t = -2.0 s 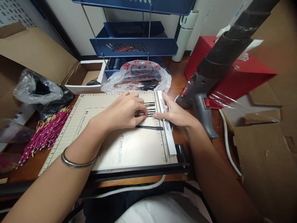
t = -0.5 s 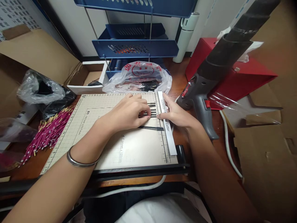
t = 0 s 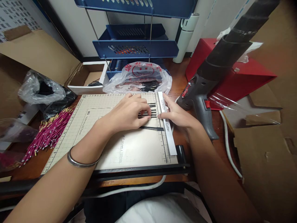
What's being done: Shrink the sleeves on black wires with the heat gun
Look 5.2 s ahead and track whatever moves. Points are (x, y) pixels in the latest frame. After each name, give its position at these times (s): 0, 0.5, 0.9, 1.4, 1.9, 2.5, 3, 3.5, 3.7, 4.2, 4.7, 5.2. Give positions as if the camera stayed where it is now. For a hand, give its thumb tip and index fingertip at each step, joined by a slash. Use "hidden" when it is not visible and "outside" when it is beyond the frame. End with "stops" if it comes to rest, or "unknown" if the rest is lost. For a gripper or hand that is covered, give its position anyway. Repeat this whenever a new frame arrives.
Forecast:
black sleeved wire: (151, 128) (151, 128) (151, 128) (151, 128) (151, 128) (151, 128) (151, 128) (151, 128) (151, 128) (151, 128) (151, 127) (146, 123)
black sleeved wire: (151, 127) (152, 127) (145, 122) (145, 119) (145, 120) (145, 119) (145, 119) (146, 119) (146, 119) (146, 118) (147, 120) (147, 120)
left hand: (149, 117)/(148, 119) (153, 125)/(152, 129) (147, 121)/(146, 126) (148, 119)/(145, 123) (147, 119)/(147, 123) (148, 119)/(147, 123) (148, 119)/(147, 123) (148, 119)/(147, 123) (149, 119)/(147, 122) (150, 119)/(148, 121) (153, 126)/(153, 130) (146, 121)/(144, 126)
right hand: (158, 117)/(152, 95) (158, 118)/(152, 96) (158, 118)/(151, 95) (157, 119)/(151, 93) (153, 122)/(151, 93) (157, 119)/(152, 92) (157, 120)/(152, 94) (157, 119)/(153, 96) (157, 119)/(152, 95) (157, 119)/(152, 94) (159, 118)/(157, 96) (160, 125)/(156, 97)

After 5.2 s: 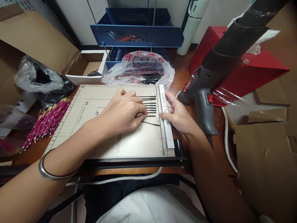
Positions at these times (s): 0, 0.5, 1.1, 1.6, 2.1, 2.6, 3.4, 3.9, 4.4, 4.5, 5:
black sleeved wire: (148, 123) (148, 123) (148, 123) (148, 123) (148, 123) (148, 123) (144, 118) stops
left hand: (145, 114)/(143, 118) (148, 113)/(145, 118) (147, 114)/(145, 118) (148, 114)/(146, 117) (149, 114)/(147, 117) (150, 118)/(148, 120) (148, 116)/(145, 121) stops

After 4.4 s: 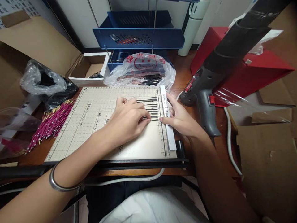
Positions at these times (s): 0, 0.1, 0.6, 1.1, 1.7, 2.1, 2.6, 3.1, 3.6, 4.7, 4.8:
left hand: (149, 118)/(147, 122) (149, 117)/(148, 122) (151, 117)/(148, 121) (151, 117)/(149, 122) (150, 119)/(148, 121) (148, 117)/(147, 120) (147, 95)/(145, 97) (149, 99)/(147, 102) (148, 100)/(148, 103) (148, 98)/(148, 100) (149, 97)/(148, 99)
right hand: (156, 119)/(156, 92) (156, 119)/(157, 91) (157, 120)/(156, 92) (158, 119)/(156, 92) (158, 119)/(156, 92) (157, 119)/(157, 92) (160, 100)/(158, 88) (157, 98)/(156, 85) stops

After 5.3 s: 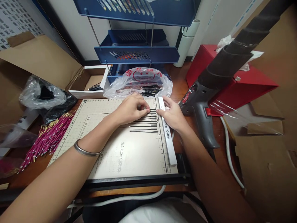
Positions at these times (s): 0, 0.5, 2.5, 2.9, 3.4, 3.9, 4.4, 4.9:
left hand: (149, 110)/(149, 112) (149, 108)/(149, 109) (147, 116)/(146, 117) (148, 119)/(147, 121) stops
right hand: (156, 111)/(156, 98) (156, 109)/(157, 97) (158, 112)/(159, 100) (159, 120)/(154, 104) stops

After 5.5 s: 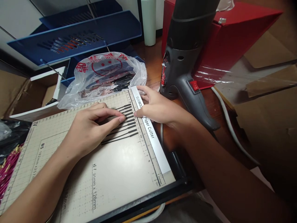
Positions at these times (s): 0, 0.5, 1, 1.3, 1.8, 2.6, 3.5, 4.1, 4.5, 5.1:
left hand: (123, 117)/(123, 119) (123, 112)/(124, 115) (125, 113)/(125, 116) (125, 113)/(125, 116) (123, 110)/(122, 112) (121, 107)/(122, 108) (124, 108)/(124, 109) stops
right hand: (134, 114)/(129, 89) (132, 111)/(127, 92) (132, 112)/(126, 94) (132, 112)/(126, 95) (132, 109)/(126, 95) (133, 106)/(126, 96) stops

